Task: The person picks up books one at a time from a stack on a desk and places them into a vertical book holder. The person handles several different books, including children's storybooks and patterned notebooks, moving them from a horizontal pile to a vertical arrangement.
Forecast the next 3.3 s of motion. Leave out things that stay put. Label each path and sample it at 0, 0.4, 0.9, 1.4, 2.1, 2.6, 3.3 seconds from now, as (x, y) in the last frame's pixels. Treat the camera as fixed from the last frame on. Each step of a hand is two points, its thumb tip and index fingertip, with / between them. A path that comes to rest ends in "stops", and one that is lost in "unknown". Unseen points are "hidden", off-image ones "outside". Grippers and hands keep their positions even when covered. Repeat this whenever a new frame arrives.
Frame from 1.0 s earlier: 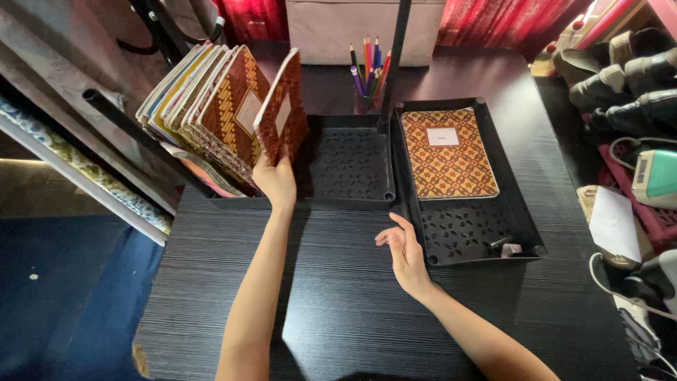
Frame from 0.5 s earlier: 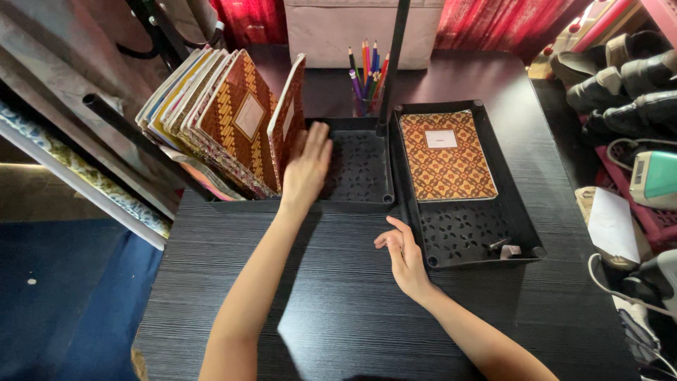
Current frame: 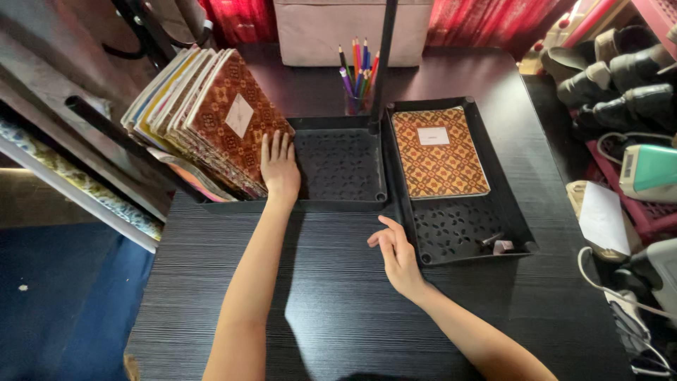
orange diamond-patterned notebook: (438, 152) (438, 152) (438, 152) (444, 147) (451, 170) (367, 229) (253, 121)
left hand: (292, 161)/(290, 141) (329, 160)/(332, 133) (434, 179)/(413, 172) (434, 182)/(411, 175) (405, 218)/(398, 198) (344, 248)/(343, 234) (261, 160)/(243, 150)
right hand: (381, 237)/(379, 217) (438, 198)/(446, 178) (465, 188)/(487, 171) (472, 186)/(493, 169) (494, 182)/(501, 166) (405, 243)/(410, 219) (377, 244)/(382, 217)

